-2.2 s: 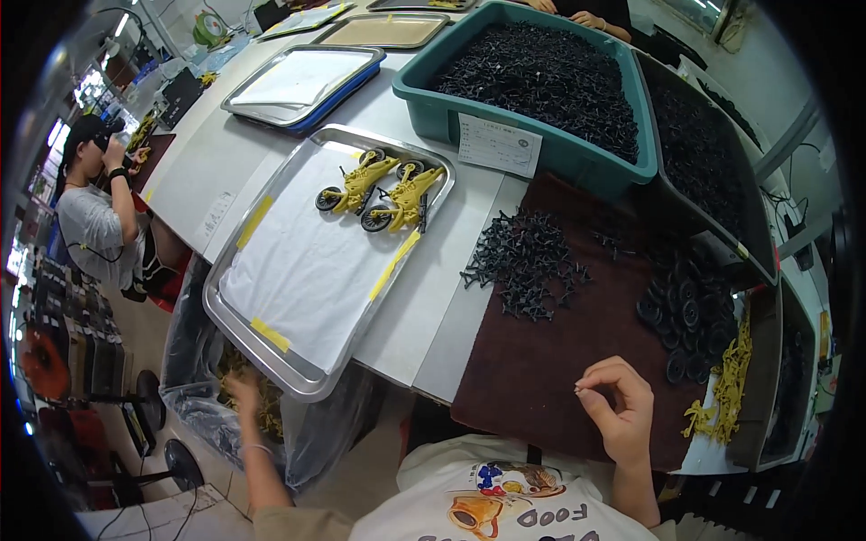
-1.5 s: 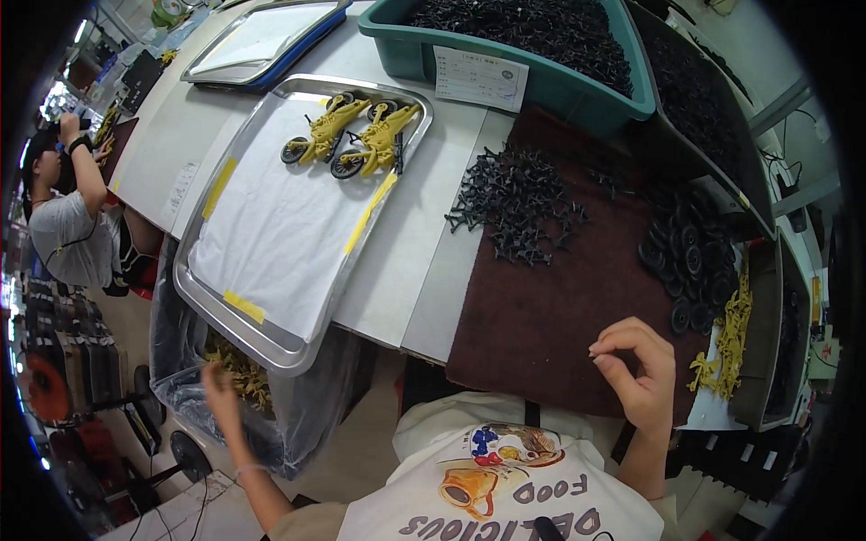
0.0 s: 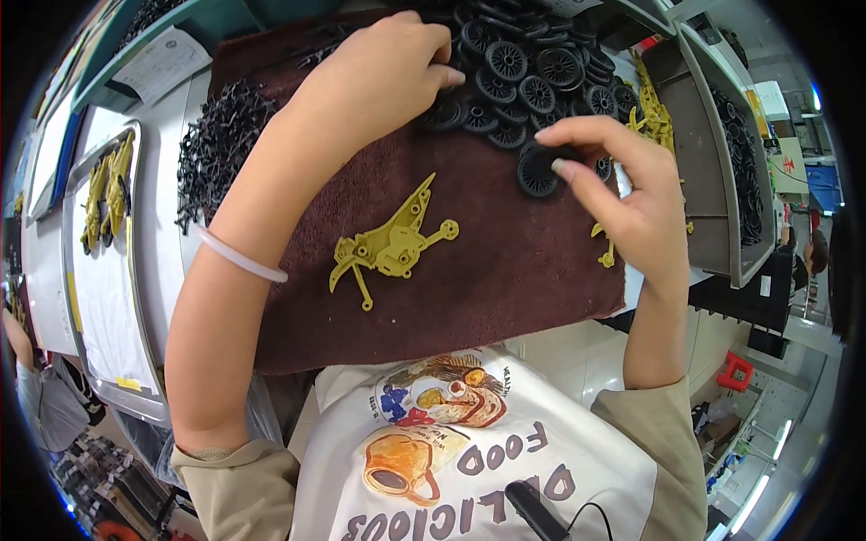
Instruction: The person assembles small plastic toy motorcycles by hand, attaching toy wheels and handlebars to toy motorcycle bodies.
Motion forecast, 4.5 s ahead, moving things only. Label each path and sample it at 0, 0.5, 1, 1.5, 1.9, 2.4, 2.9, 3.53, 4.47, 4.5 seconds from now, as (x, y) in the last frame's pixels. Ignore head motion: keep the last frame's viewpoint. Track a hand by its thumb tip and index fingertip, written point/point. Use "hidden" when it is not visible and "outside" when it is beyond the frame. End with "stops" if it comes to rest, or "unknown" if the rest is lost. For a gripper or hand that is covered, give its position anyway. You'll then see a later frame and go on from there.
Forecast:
yellow motorcycle body half (with axle pegs): hidden hidden hidden hidden hidden hidden (187, 426) (511, 291) (494, 273) (494, 273)
yellow motorcycle body half: hidden hidden hidden hidden hidden hidden (165, 423) (563, 240) (619, 222) (619, 222)
black spoked toy wheel: (541, 172) (453, 235) (460, 227) (518, 184) hidden hidden hidden (560, 233) (595, 286) (596, 282)
black spoked toy wheel: (441, 78) (281, 153) (277, 304) stops
left hand: (441, 70)/(434, 50) (247, 178)/(253, 147) (271, 326)/(262, 326) (232, 429)/(220, 420) (215, 383)/(202, 381) (221, 391)/(211, 390) (172, 434)/(173, 427) (465, 299)/(470, 261) (347, 208)/(351, 183) (272, 212)/(273, 187)
right hand: (568, 169)/(552, 142) (473, 224)/(458, 199) (492, 219)/(478, 191) (562, 185)/(555, 155) (616, 153)/(606, 126) (561, 106)/(547, 78) (563, 127)/(554, 102) (584, 227)/(578, 201) (594, 285)/(595, 258) (601, 280)/(604, 254)

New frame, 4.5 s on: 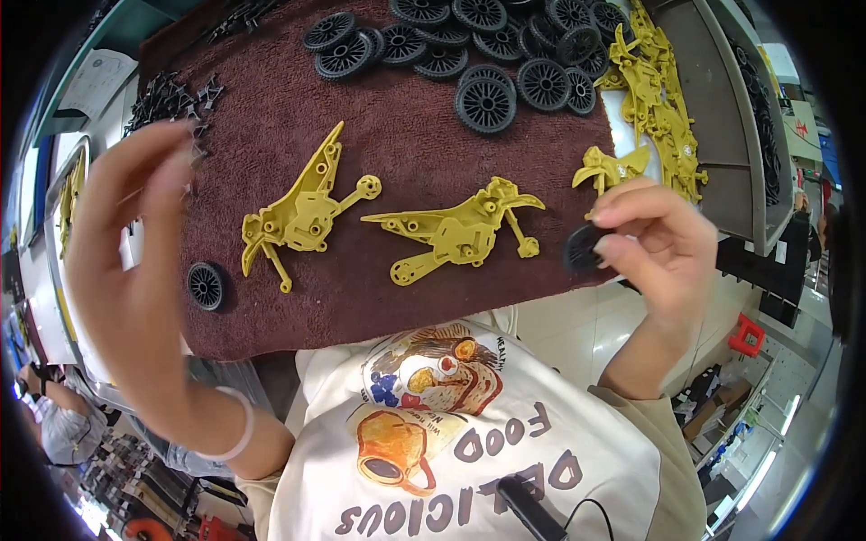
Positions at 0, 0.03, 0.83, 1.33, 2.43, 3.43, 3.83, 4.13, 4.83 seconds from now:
yellow motorcycle body half (with axle pegs): (460, 233) (460, 233) (460, 233) (460, 233) (460, 233) (460, 233) (460, 233) (460, 233) (479, 217)
black spoked toy wheel: (587, 250) (589, 245) (524, 249) (536, 238) stops
black spoked toy wheel: (206, 285) (206, 285) (213, 282) (217, 280) (409, 269) stops
black toy handlebar: hidden hidden hidden hidden hidden hidden (484, 18) (567, 119) (484, 162)
small black toy kickstand: hidden hidden hidden hidden hidden (184, 190) (239, 220) (345, 243) hidden
left hand: (254, 172)/(259, 143) (175, 193)/(179, 165) (452, 130)/(475, 85) (235, 293)/(208, 263) (155, 209)/(141, 183) (165, 194)/(164, 182) (217, 233)/(212, 215) (323, 230)/(326, 202) (457, 248)/(427, 202)
right hand: (590, 246)/(590, 212) (599, 241)/(601, 206) (545, 250)/(539, 221) (629, 207)/(634, 186) (454, 73)/(425, 45) outside outside (585, 116)/(564, 90) (504, 155)/(500, 145)

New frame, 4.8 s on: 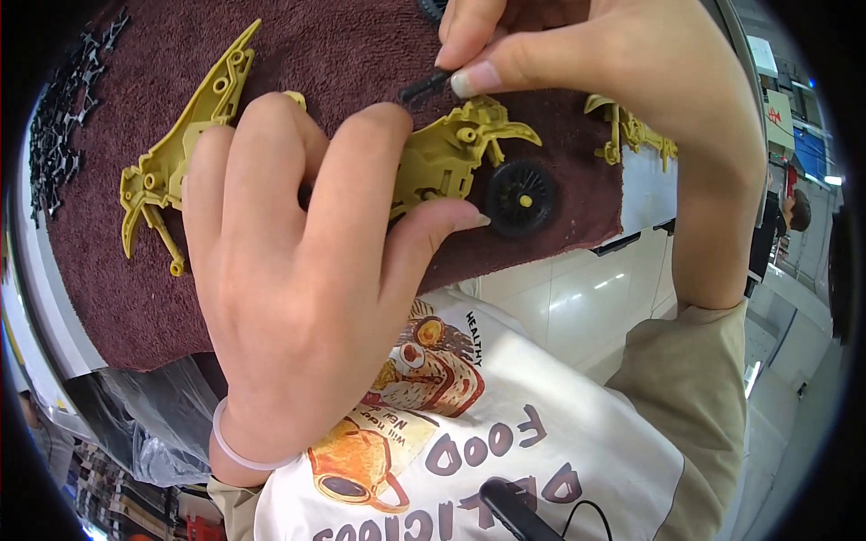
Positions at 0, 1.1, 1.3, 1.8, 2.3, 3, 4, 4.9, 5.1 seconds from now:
yellow motorcycle body half (with axle pegs): (436, 162) (437, 159) (398, 175) (398, 175) (398, 175) (417, 189) (378, 162) (360, 184) (294, 184)
black spoked toy wheel: (521, 199) (521, 199) (521, 199) (521, 199) (521, 199) (532, 211) (515, 110) (485, 106) (385, 92)
black spoked toy wheel: (328, 245) (328, 245) (328, 245) (328, 245) hidden hidden (366, 310) (342, 366) (271, 356)
black toy handlebar: (447, 81) (456, 92) (451, 94) (451, 94) (451, 94) (453, 120) (326, 56) (278, 57) (205, 80)
small black toy kickstand: hidden hidden hidden hidden (561, 254) (541, 197) (520, 187) (413, 237) (296, 269)
left hand: (405, 207)/(359, 139) (442, 213)/(404, 154) (480, 263)/(330, 81) (514, 481)/(441, 128) (387, 261)/(353, 117) (407, 215)/(365, 198) (357, 177)/(345, 159) (301, 223)/(297, 167) (209, 234)/(220, 180)
right hand: (482, 65)/(476, 52) (486, 105)/(496, 86) (529, 65)/(549, 23) (442, 320)/(438, 301) (545, 276)/(606, 268) (555, 215)/(578, 186) (542, 202)/(555, 147) (455, 227)/(453, 239) (386, 259)/(373, 253)

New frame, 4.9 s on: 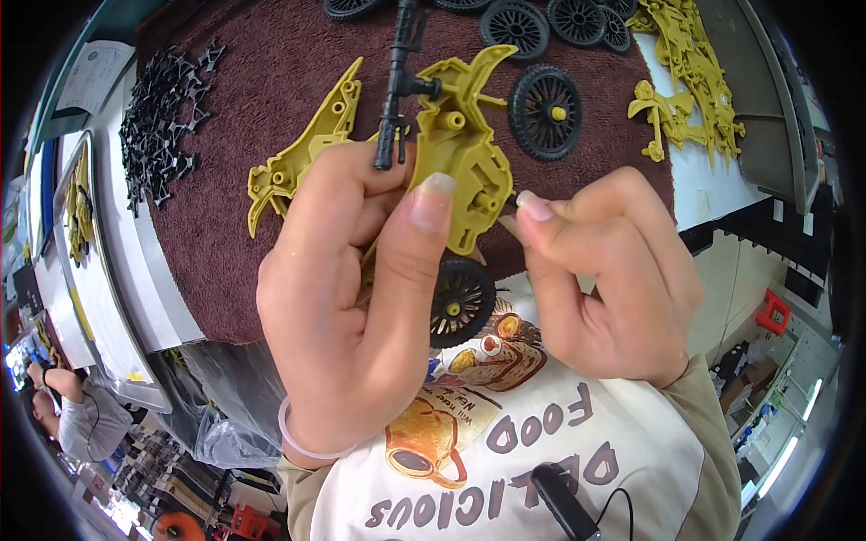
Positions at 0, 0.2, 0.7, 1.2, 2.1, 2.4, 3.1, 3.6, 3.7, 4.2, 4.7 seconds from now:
yellow motorcycle body half (cover side): (309, 156) (309, 156) (350, 164) (511, 107) (583, 53) (574, 73) (323, 186) (324, 186) (324, 186) (328, 185) (342, 182)
yellow motorcycle body half (with axle pegs): (463, 176) (410, 176) (167, 266) (300, 183) (310, 190) (308, 192) (228, 230) stops
black spoked toy wheel: (547, 114) (490, 108) (185, 224) (351, 178) (366, 187) (361, 200) (351, 194) stops
black spoked toy wheel: (453, 303) (393, 300) (184, 350) (252, 263) (272, 251) (270, 252) (238, 271) stops
black toy handlebar: (398, 81) (338, 94) (112, 236) (283, 106) (298, 118) (299, 125) (286, 138) (286, 138) (286, 138) (286, 138) (299, 121)
small black toy kickstand: (503, 220) (412, 241) (197, 302) (315, 233) (334, 235) (331, 241) (334, 249) stops
left hand: (430, 193)/(418, 160) (352, 203)/(352, 170) (142, 289)/(154, 271) (265, 184)/(275, 187) (311, 273)/(236, 202) (308, 271)/(229, 195) (305, 311)/(171, 199) (287, 262)/(238, 205) (287, 262)/(240, 207) (287, 253)/(249, 211) (283, 248)/(244, 196)
right hand: (536, 211)/(535, 213) (484, 232)/(478, 220) (371, 174)/(292, 141) (567, 153)/(460, 115) (593, 102)/(624, 50) (588, 109)/(585, 23) (359, 203)/(298, 156) (327, 202)/(273, 167) (334, 197)/(281, 163) (342, 184)/(293, 161) (364, 187)/(298, 51)

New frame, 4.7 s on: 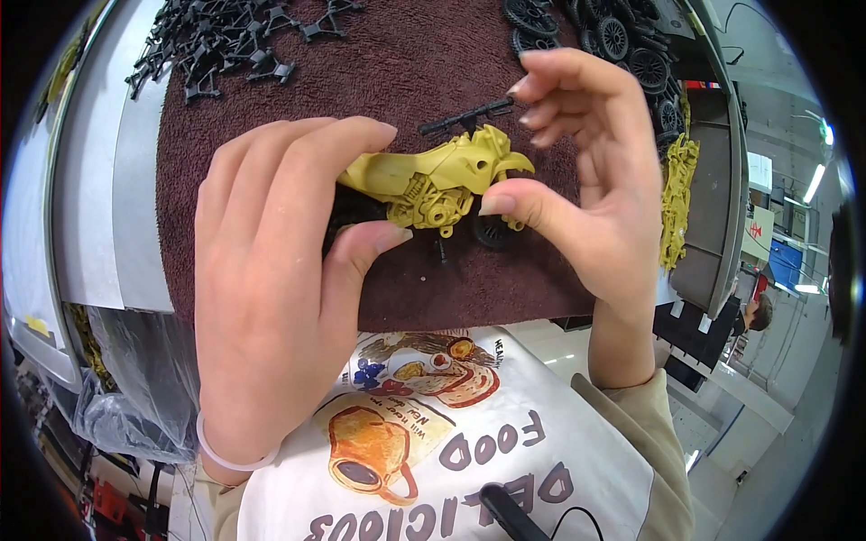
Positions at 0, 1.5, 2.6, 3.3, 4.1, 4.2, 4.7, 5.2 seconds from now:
yellow motorcycle body half (cover side): (430, 183) (427, 197) (373, 254) (269, 423) (309, 420) (311, 430) (331, 474) (380, 469)
yellow motorcycle body half (with axle pegs): (433, 151) (433, 151) (433, 151) (424, 196) (429, 207) (402, 250) (398, 317) (398, 374)
black spoked toy wheel: (498, 226) (498, 226) (498, 226) (477, 251) (449, 294) (432, 321) (453, 338) hidden
black spoked toy wheel: (349, 214) (349, 214) (349, 214) (337, 217) (270, 195) (241, 270) (273, 384) (298, 471)
black toy handlebar: (468, 116) (595, 108) (422, 122) (487, 150) (555, 198) (542, 241) (531, 301) (539, 315)
small black toy kickstand: (441, 250) (441, 250) (441, 250) (413, 260) (370, 299) (363, 330) hidden hidden
left hand: (356, 223)/(367, 147) (369, 244)/(362, 183) (369, 287)/(377, 272) (201, 313)/(229, 250) (351, 339)/(315, 259) (366, 363)/(308, 243) (405, 375)/(389, 316) (435, 397)/(397, 330)
right hand: (482, 205)/(518, 66) (604, 110)/(592, 60) (453, 124)/(455, 109) (497, 182)/(481, 140) (522, 252)/(525, 172) (513, 276)/(522, 206) (526, 317)/(509, 271) (533, 309)/(504, 263)

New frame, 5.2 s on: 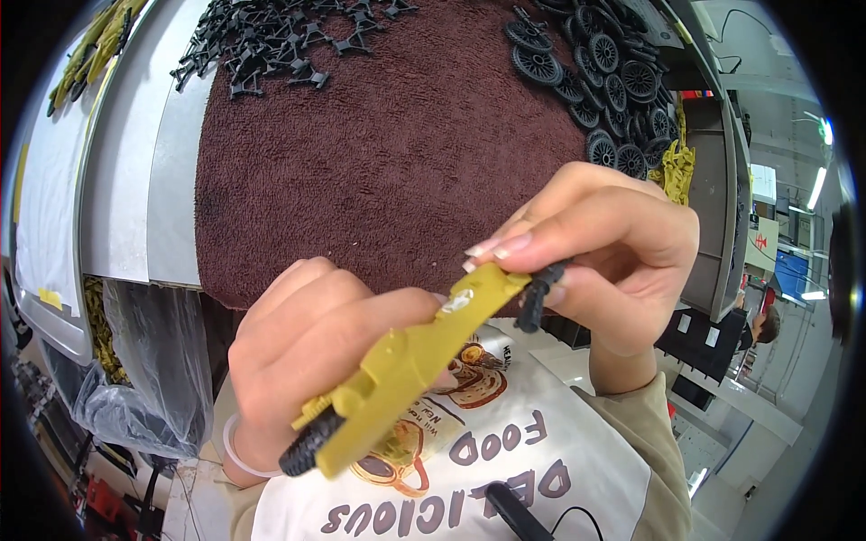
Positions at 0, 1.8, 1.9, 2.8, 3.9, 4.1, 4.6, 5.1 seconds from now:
yellow motorcycle body half (cover side): (392, 444) (313, 397) (313, 396) (416, 332) (478, 171) (470, 165) (461, 158) (461, 161)
yellow motorcycle body half (with axle pegs): (413, 354) (454, 161) (454, 161) (455, 156) (484, 138) (484, 138) (484, 138) hidden
black spoked toy wheel: (311, 441) (386, 181) stops
black toy handlebar: (541, 288) (495, 121) stops
left hand: (447, 374)/(414, 310) (300, 309)/(305, 262) (299, 301)/(307, 257) (356, 252)/(430, 176) (424, 221)/(440, 109) (406, 204)/(430, 112) (398, 185)/(426, 115) (423, 182)/(440, 121)
right hand: (536, 284)/(510, 245) (519, 122)/(513, 96) (522, 133)/(520, 106) (470, 238)/(469, 203) (544, 147)/(523, 127) (524, 138)/(505, 122) (519, 141)/(508, 118) (483, 187)/(498, 134)

